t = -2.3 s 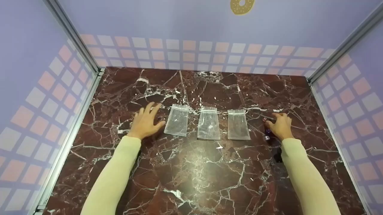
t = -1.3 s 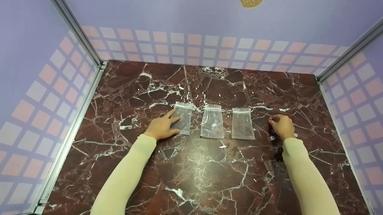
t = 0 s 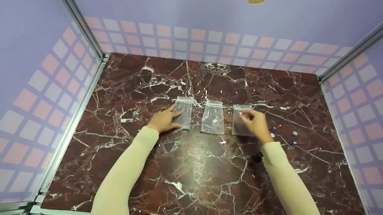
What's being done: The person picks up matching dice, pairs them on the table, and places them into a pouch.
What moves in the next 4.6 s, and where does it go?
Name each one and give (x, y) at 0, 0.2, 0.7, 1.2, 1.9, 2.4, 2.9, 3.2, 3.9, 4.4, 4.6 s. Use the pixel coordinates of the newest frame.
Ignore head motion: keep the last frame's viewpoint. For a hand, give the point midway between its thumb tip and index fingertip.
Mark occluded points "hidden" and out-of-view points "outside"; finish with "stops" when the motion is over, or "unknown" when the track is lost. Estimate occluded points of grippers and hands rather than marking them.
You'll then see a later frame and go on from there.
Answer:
red die: (241, 113) (227, 118) (199, 135) (196, 137) stops
red die: (279, 127) (279, 127) (279, 127) (279, 127) (279, 127) (279, 127) (279, 127) (279, 127) (280, 126) (279, 119) (274, 119)
right hand: (238, 113) (225, 118) (197, 134) (193, 136) (219, 125) (249, 120) (279, 119) (282, 123) (279, 123) (277, 119) (271, 117)

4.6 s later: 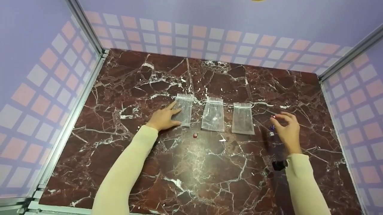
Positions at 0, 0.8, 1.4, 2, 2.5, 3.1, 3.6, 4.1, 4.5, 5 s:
sheer white drawstring pouch: (184, 110) (184, 110) (184, 110) (184, 110) (183, 111) (184, 108) (188, 112) (188, 115) stops
red die: (274, 117) (222, 128) (202, 137) stops
left hand: (180, 113) (180, 113) (180, 113) (180, 113) (173, 106) (172, 106) (175, 111) (178, 109) (178, 112) (180, 116)
right hand: (271, 115) (219, 127) (200, 135) (200, 135) (204, 128) (199, 113) (197, 110) (197, 113) (200, 112) (200, 111)

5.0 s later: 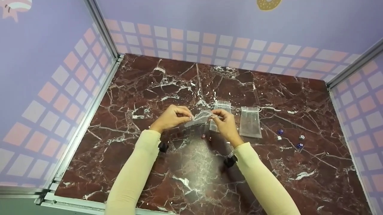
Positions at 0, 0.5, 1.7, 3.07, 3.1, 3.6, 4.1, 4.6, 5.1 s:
red die: (210, 138) (210, 138) (210, 128) (200, 122) stops
left hand: (190, 116) (188, 111) (188, 111) (189, 112) (189, 111) (190, 111) stops
right hand: (209, 112) (208, 117) (207, 127) (207, 110) (207, 110) (204, 113) (207, 115) (202, 132) (201, 134)

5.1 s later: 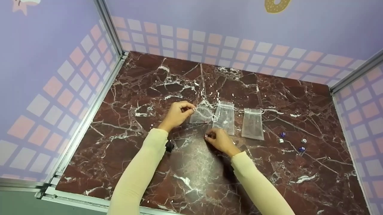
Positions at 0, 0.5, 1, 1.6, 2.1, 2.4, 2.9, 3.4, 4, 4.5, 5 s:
red die: (206, 136) (201, 139) (204, 118) (207, 110) (198, 121) (196, 123) (194, 126) (191, 122) stops
left hand: (193, 108) (193, 108) (193, 108) (194, 109) (193, 108) (192, 109) (184, 102) (174, 91) (177, 89) (197, 100) (218, 113)
right hand: (204, 134) (199, 137) (201, 118) (204, 109) (214, 110) (211, 114) (210, 114) (217, 109) (220, 107) (229, 112) (250, 119)

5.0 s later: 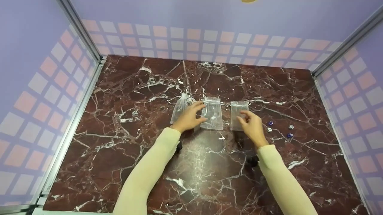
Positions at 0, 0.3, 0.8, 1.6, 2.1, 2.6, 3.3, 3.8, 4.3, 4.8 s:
blue die: (271, 123) (271, 123) (271, 123) (270, 121) (244, 124) (218, 139) stops
left hand: (204, 110) (211, 115) (212, 119) stops
right hand: (237, 112) (259, 118) (270, 122) (267, 119) (242, 124) (217, 137) (215, 136) (252, 120) (287, 128) (287, 132)

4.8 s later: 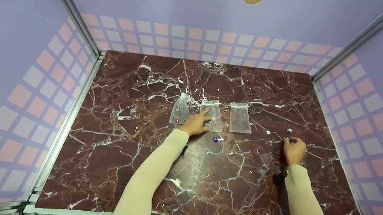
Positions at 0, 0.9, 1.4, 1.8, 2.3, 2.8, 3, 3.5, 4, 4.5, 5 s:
blue die: (288, 139) (236, 139) (221, 140) stops
left hand: (210, 122) (209, 121) (209, 121) (209, 121) (209, 120) (199, 107) (201, 105) (204, 104) (203, 110) stops
right hand: (285, 136) (233, 137) (218, 138) (219, 138) (220, 120) (217, 112) (216, 110) (221, 111) (222, 116) (222, 129) (218, 138)

